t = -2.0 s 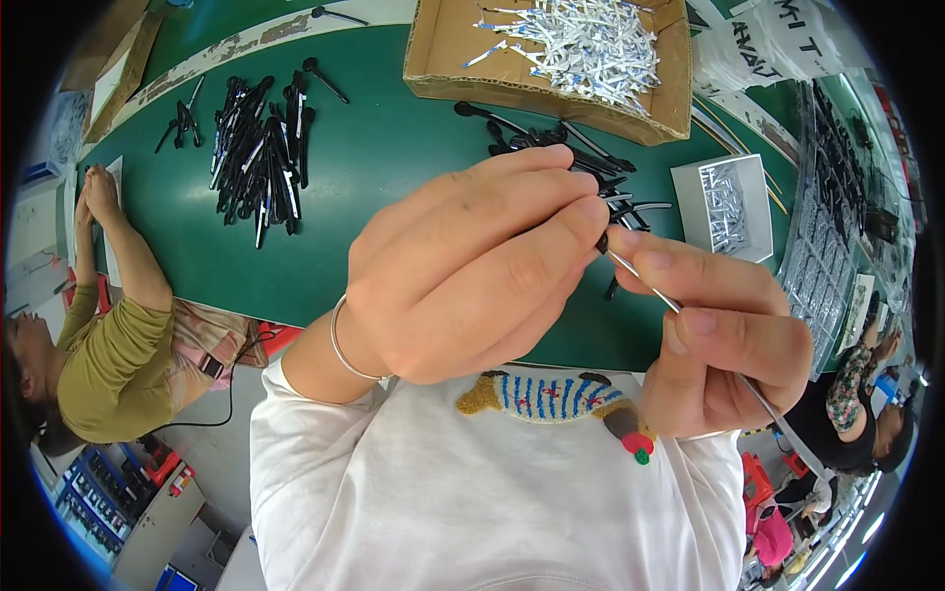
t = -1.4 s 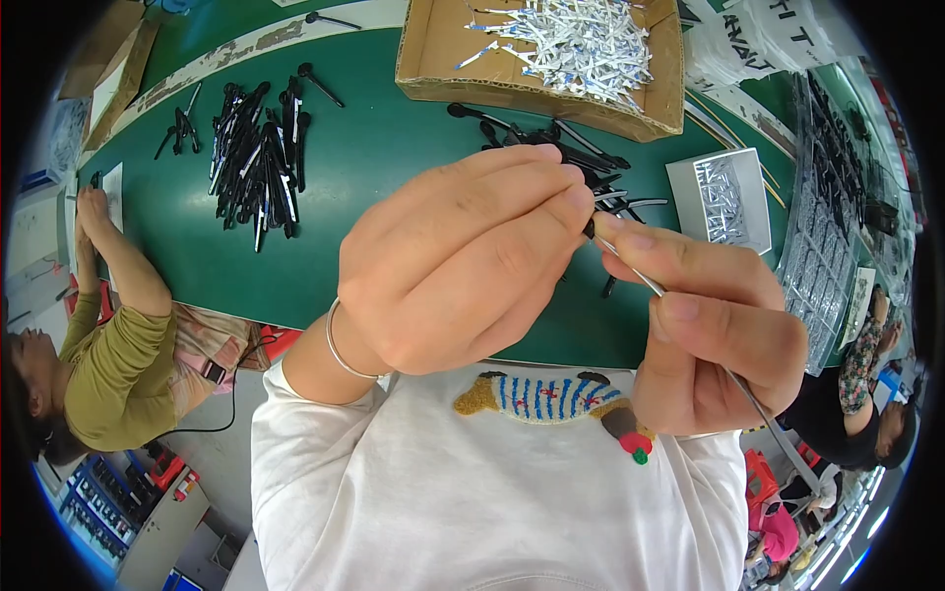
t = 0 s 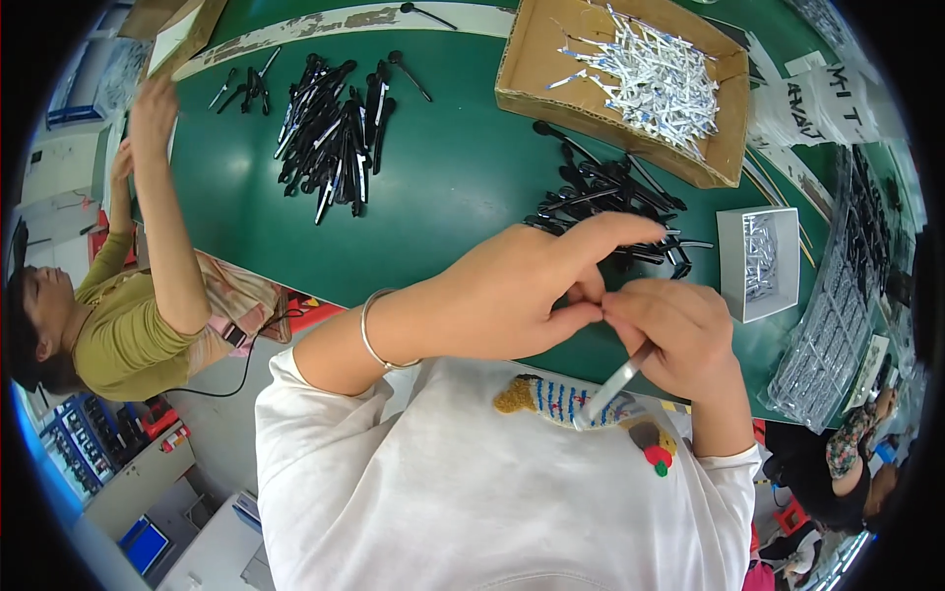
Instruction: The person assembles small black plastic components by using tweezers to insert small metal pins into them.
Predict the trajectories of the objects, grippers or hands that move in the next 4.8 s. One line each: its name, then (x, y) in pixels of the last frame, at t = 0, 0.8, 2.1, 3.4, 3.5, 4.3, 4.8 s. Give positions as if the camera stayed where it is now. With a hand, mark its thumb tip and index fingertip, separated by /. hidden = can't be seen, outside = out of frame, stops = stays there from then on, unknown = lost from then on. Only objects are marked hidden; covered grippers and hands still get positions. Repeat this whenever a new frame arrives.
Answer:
metal tweezers: (635, 363) (717, 313) hidden (754, 252) (757, 255) (789, 231) (731, 196)
black plastic arm with round end: hidden (572, 154) (646, 230) (608, 217) (614, 220) (635, 188) (636, 212)
thin silver metal strip: hidden hidden hidden hidden hidden (743, 245) (668, 220)
left hand: (590, 311)/(653, 230) (517, 153)/(537, 144) (616, 236)/(636, 227) (605, 222)/(613, 205) (607, 223)/(615, 206) (620, 196)/(625, 176) (618, 213)/(631, 200)
right hand: (622, 311)/(623, 297) (688, 269)/(710, 232) (660, 249)/(671, 228) (761, 256)/(765, 242) (755, 254)/(759, 242) (749, 240)/(753, 232) (675, 232)/(685, 221)

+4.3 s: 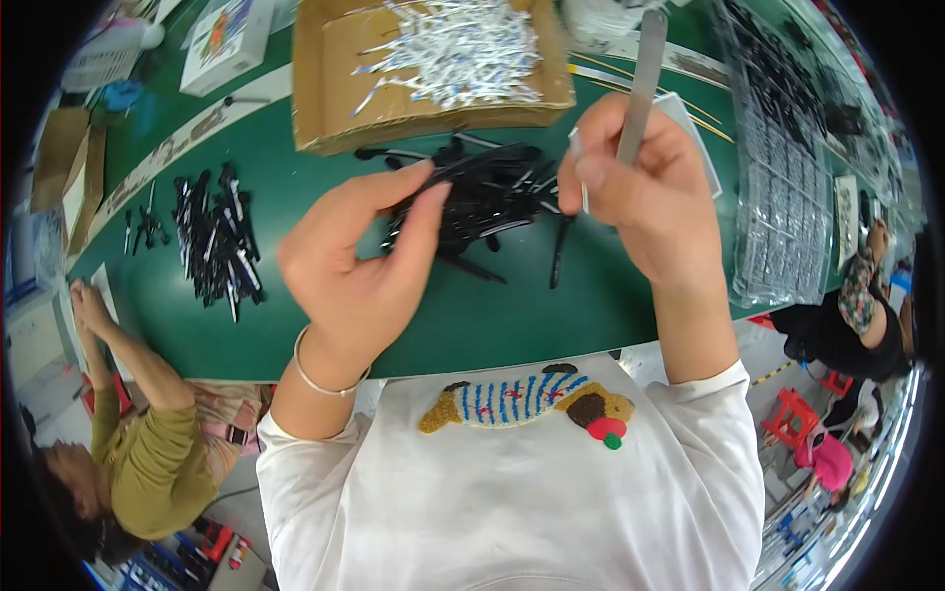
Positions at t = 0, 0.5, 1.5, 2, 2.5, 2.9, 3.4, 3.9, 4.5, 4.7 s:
metal tweezers: (633, 126) (538, 127) (527, 136) (526, 138) (497, 273) (529, 281) (621, 175) (610, 195) (606, 202) (617, 208)
black plastic arm with round end: (440, 176) (444, 201) (449, 200) (446, 199) (431, 193) (431, 203) (450, 203) (461, 223) (466, 222) (469, 219)
thin silver metal strip: (580, 171) (484, 190) (480, 193) (467, 189) (446, 194) (448, 201) (477, 189) (473, 203) hidden hidden
left hand: (430, 191)/(420, 172) (434, 209)/(428, 194) (437, 211)/(430, 201) (434, 212)/(425, 201) (421, 218)/(399, 189) (417, 224)/(401, 203) (436, 218)/(448, 200) (462, 243)/(454, 203) (448, 233)/(449, 208) (449, 233)/(451, 208)
right hand: (585, 161)/(587, 150) (498, 198)/(500, 181) (487, 195)/(501, 181) (476, 190)/(491, 180) (483, 196)/(465, 180) (482, 198)/(470, 181) (512, 210)/(500, 155) (501, 222)/(504, 178) (501, 227)/(508, 187) (503, 222)/(512, 188)

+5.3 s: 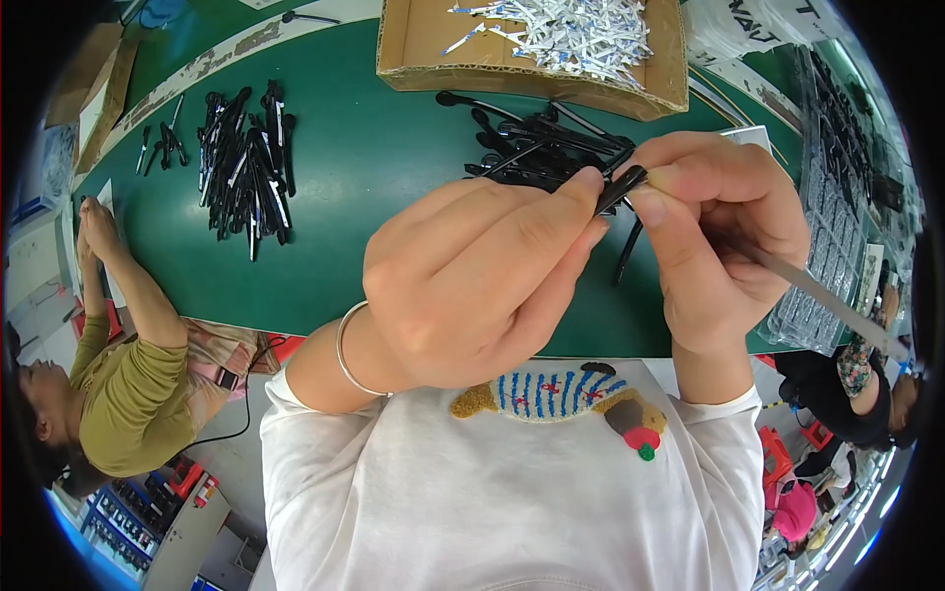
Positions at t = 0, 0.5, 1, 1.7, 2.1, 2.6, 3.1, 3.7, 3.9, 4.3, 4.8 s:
metal tweezers: (768, 263) (739, 247) (766, 254) (742, 284) (749, 225) (745, 205) (711, 205) (718, 206) (712, 198) (754, 212) (690, 325)
black plastic arm with round end: (602, 201) (604, 201) (608, 212) (606, 215) (609, 219) (589, 223) (592, 209) (595, 202) (589, 190) (576, 195) (576, 229)
left hand: (570, 213)/(590, 187) (572, 220)/(589, 194) (579, 233)/(593, 207) (573, 228)/(594, 198) (576, 232)/(596, 205) (582, 237)/(594, 209) (553, 229)/(560, 207) (554, 218)/(560, 197) (563, 206)/(572, 196) (544, 206)/(564, 164) (542, 233)/(560, 198)
right hand: (642, 208)/(666, 185) (638, 198)/(664, 183) (640, 226)/(674, 191) (649, 206)/(670, 199) (640, 223)/(665, 189) (632, 217)/(627, 180) (607, 218)/(616, 180) (609, 216)/(610, 183) (616, 195)/(599, 163) (789, 164)/(706, 180) (635, 284)/(660, 294)

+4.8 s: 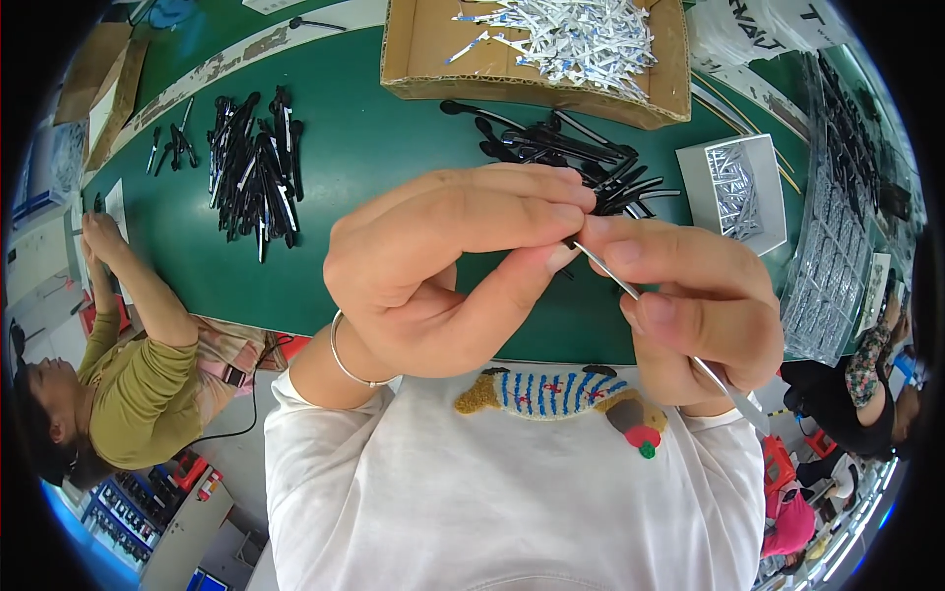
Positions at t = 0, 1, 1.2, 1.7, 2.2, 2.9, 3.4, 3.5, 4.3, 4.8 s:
metal tweezers: (679, 337) (735, 251) (674, 290) (647, 186) (596, 235) (593, 262) (594, 276) (595, 284) (600, 256) (597, 271)
black plastic arm with round end: (570, 241) (581, 256) (575, 256) (510, 178) (485, 200) (478, 258) (473, 278) (474, 281) (475, 304) (505, 311)
left hand: (537, 243)/(554, 211) (556, 240)/(577, 226) (553, 251)/(567, 231) (505, 191)/(512, 147) (508, 215)/(484, 173) (523, 268)/(479, 230) (527, 290)/(476, 253) (525, 290)/(475, 255) (536, 293)/(500, 256) (511, 259)/(537, 253)
right hand: (627, 296)/(649, 306) (656, 215)/(629, 180) (590, 220)/(587, 181) (656, 217)/(637, 173) (655, 259)/(608, 212) (654, 294)/(610, 220) (643, 302)/(605, 234) (643, 307)/(611, 239) (631, 269)/(631, 223) (645, 296)/(638, 237)

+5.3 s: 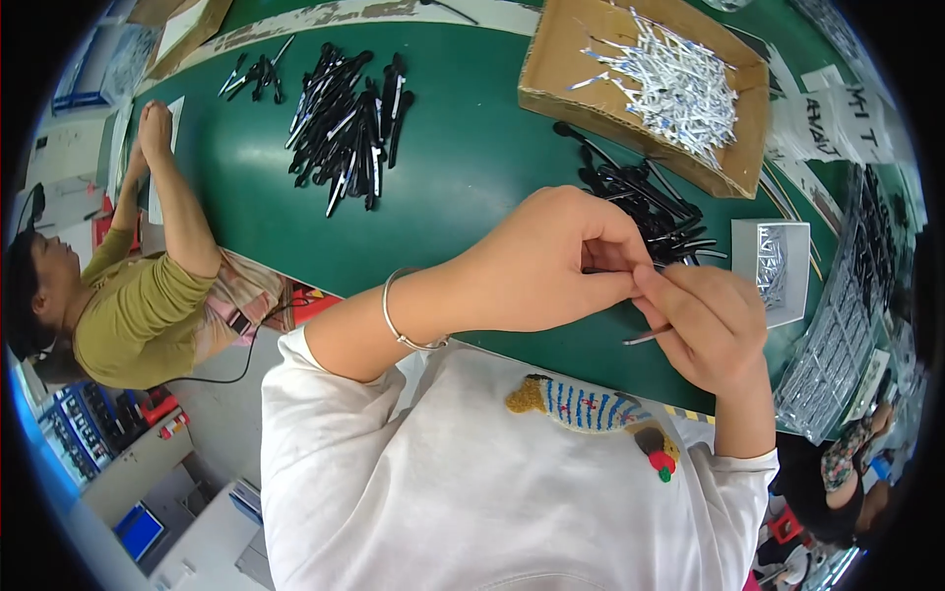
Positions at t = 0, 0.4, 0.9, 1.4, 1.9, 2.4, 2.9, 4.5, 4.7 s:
metal tweezers: (653, 334) (681, 320) (716, 301) (748, 283) (724, 233) (802, 157) (761, 271) (758, 257) (758, 258)
black plastic arm with round end: hidden hidden (583, 205) (701, 247) (674, 235) (650, 202) (641, 200) (687, 232) (685, 217)
left hand: (629, 293)/(641, 280) (381, 97)/(406, 83) (571, 184)/(562, 208) (668, 254)/(679, 241) (647, 233)/(669, 226) (634, 204)/(653, 184) (626, 203)/(645, 191) (654, 225)/(664, 199) (653, 226)/(664, 198)
right hand: (654, 305)/(647, 277) (663, 233)/(667, 220) (643, 241)/(642, 193) (708, 255)/(715, 232) (693, 246)/(702, 235) (773, 138)/(777, 110) (756, 268)/(763, 259) (704, 243)/(699, 221) (690, 249)/(701, 218)

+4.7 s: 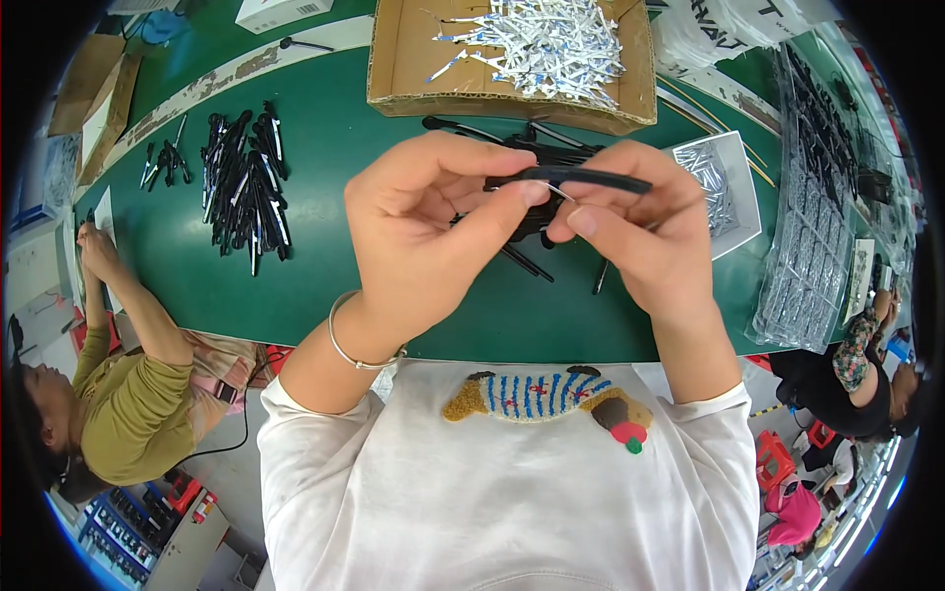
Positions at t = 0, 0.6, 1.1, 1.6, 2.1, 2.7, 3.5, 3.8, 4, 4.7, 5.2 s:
metal tweezers: (663, 190) (669, 193) (663, 196) (668, 220) (673, 245) (694, 242) (688, 253) (678, 209) (668, 218) (656, 214) (655, 215)
black plastic arm with round end: (558, 174) (534, 165) (537, 169) (539, 169) (534, 189) (568, 219) (565, 215) (565, 220) (561, 211) stops
thin silver metal strip: (567, 197) (559, 180) (560, 176) (565, 171) (558, 184) (584, 210) hidden hidden hidden hidden hidden
left hand: (526, 196)/(524, 164) (510, 173)/(513, 166) (507, 179)/(513, 168) (519, 187)/(509, 167) (525, 199)/(521, 184) (549, 244)/(546, 223) (527, 238)/(537, 221) (533, 238)/(539, 212) (554, 229)/(550, 204) (533, 232)/(541, 214) (534, 237)/(542, 218)
right hand: (580, 206)/(585, 168) (576, 189)/(589, 185) (579, 186)/(597, 179) (572, 182)/(590, 166) (602, 184)/(605, 167) (590, 225)/(617, 196) (599, 207)/(619, 185) (597, 204)/(591, 176) (588, 205)/(580, 178) (573, 217)/(570, 194) (576, 213)/(567, 191)

